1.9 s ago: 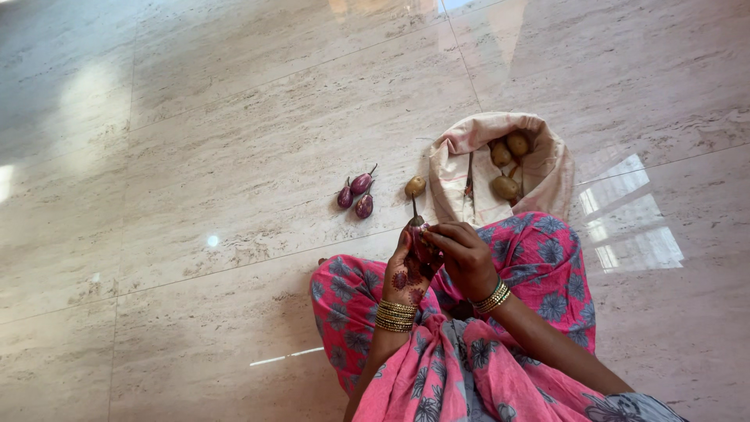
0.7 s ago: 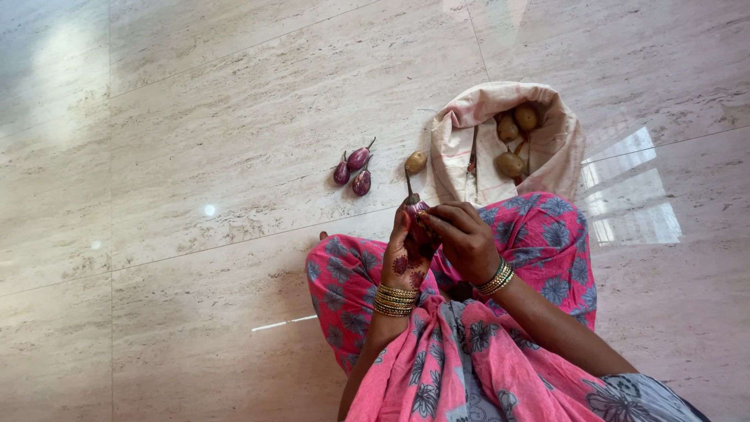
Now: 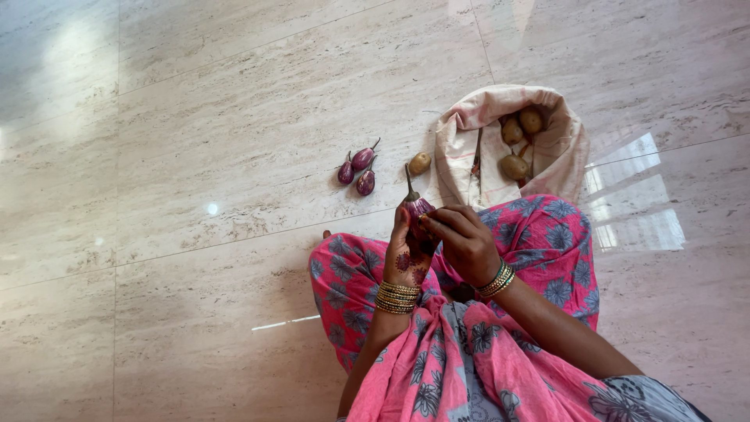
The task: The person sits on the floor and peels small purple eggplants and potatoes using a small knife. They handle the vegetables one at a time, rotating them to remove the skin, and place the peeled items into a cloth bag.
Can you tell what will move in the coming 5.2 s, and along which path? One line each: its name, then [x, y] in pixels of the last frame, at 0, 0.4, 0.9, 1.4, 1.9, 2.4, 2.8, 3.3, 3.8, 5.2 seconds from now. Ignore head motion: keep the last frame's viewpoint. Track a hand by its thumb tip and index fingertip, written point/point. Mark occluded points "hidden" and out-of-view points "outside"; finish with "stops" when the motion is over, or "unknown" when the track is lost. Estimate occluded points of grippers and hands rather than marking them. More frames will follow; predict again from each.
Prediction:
left hand: [400, 210]/[412, 204] [399, 211]/[413, 206] [398, 210]/[420, 209] [391, 205]/[414, 202] [399, 210]/[416, 205] [392, 207]/[416, 203] [391, 207]/[414, 202] [397, 209]/[416, 202] [385, 205]/[412, 200] [391, 204]/[408, 208]

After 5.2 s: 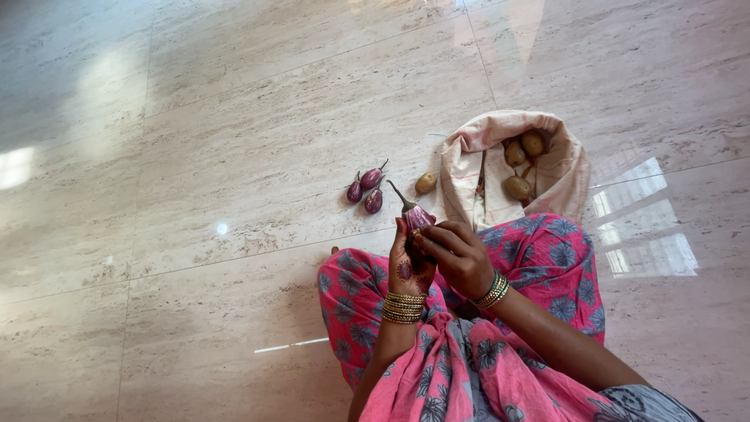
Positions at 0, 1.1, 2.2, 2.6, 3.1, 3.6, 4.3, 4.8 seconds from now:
small dark scrubbing pad: [417, 233] [426, 226] [424, 225] [429, 222] [422, 229] [434, 219] [428, 226] [421, 230]
left hand: [398, 222]/[414, 225] [398, 219]/[419, 218] [396, 219]/[414, 218] [401, 218]/[417, 216] [391, 216]/[412, 215] [407, 219]/[425, 215] [397, 215]/[421, 213] [398, 216]/[418, 212]
right hand: [432, 249]/[420, 233] [444, 236]/[430, 224] [445, 236]/[429, 224] [447, 231]/[433, 221] [442, 239]/[426, 227] [449, 233]/[438, 217] [448, 234]/[432, 222] [436, 240]/[426, 228]

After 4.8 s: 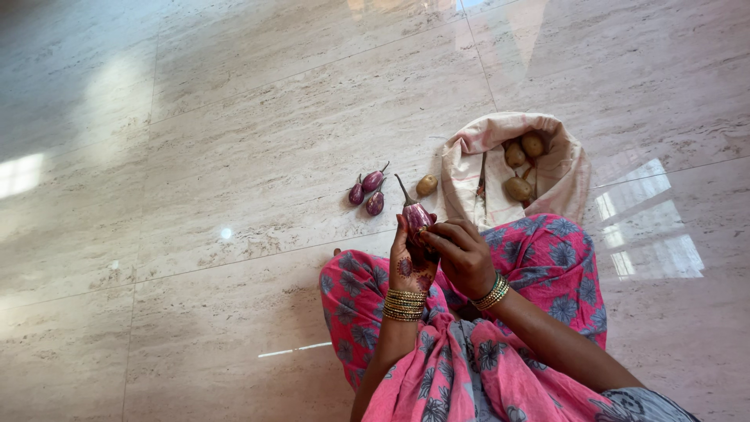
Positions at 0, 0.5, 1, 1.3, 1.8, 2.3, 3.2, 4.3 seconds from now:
small dark scrubbing pad: [421, 232] [430, 220] [424, 226] [430, 221] [423, 227] stops
right hand: [436, 242]/[426, 230] [448, 233]/[435, 218] [442, 236]/[429, 224] [444, 235]/[433, 220] [442, 238]/[428, 225] [440, 233]/[427, 222] [441, 237]/[427, 226] [442, 243]/[429, 228]

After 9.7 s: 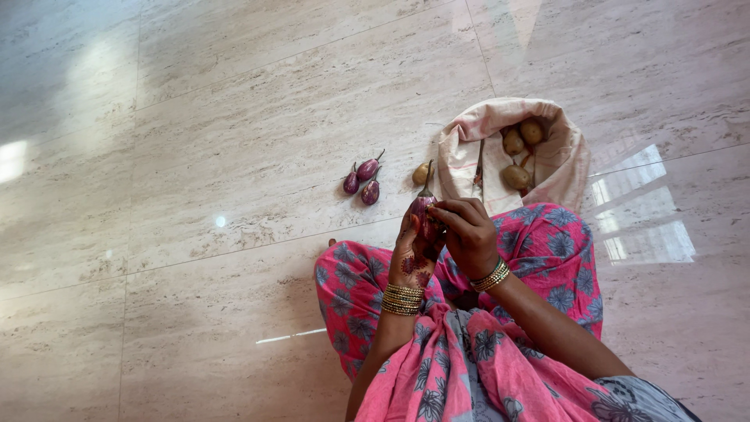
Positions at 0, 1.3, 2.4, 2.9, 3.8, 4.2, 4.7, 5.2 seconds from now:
left hand: [411, 218]/[420, 202] [417, 220]/[426, 202] [403, 216]/[416, 207] [399, 214]/[412, 206] [407, 218]/[426, 208] [396, 216]/[418, 212] [395, 217]/[421, 212] [414, 224]/[427, 211]

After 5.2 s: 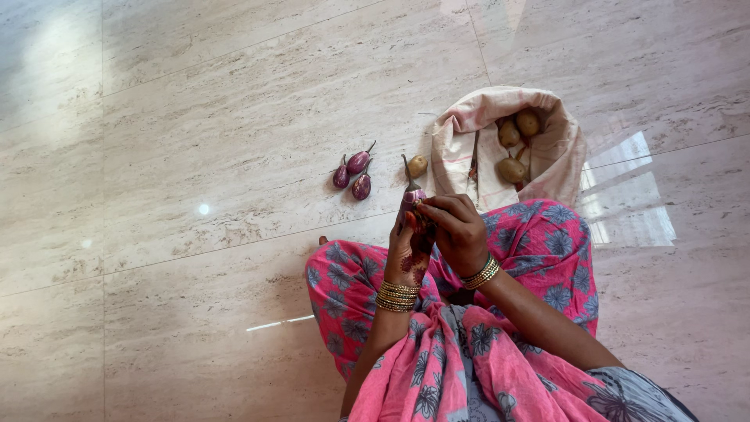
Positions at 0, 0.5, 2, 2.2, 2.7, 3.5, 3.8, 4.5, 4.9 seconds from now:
long-stemmed purple striped eggplant: [416, 206] [418, 214] [391, 173] [382, 169] [387, 160] stops
small dark scrubbing pad: [418, 204] [422, 202] [418, 204] [427, 204] [520, 149] [489, 170] [452, 198] [446, 205] [445, 206]
oval brown potato: [511, 171] [511, 171] [511, 171] [511, 171] [511, 171] [469, 178] [450, 193] [447, 217] [445, 220]
left hand: [406, 213]/[419, 199] [406, 217]/[421, 200] [391, 186]/[389, 165] [377, 179]/[380, 160] [493, 169]/[490, 163] [454, 183]/[459, 172] [434, 204]/[438, 183] [446, 226]/[444, 196] [446, 230]/[442, 200]
right hand: [435, 218]/[422, 205] [442, 219]/[426, 200] [425, 207]/[417, 198] [433, 205]/[424, 196] [520, 149]/[518, 140] [495, 177]/[490, 161] [472, 212]/[456, 197] [469, 216]/[454, 202] [469, 217]/[451, 203]

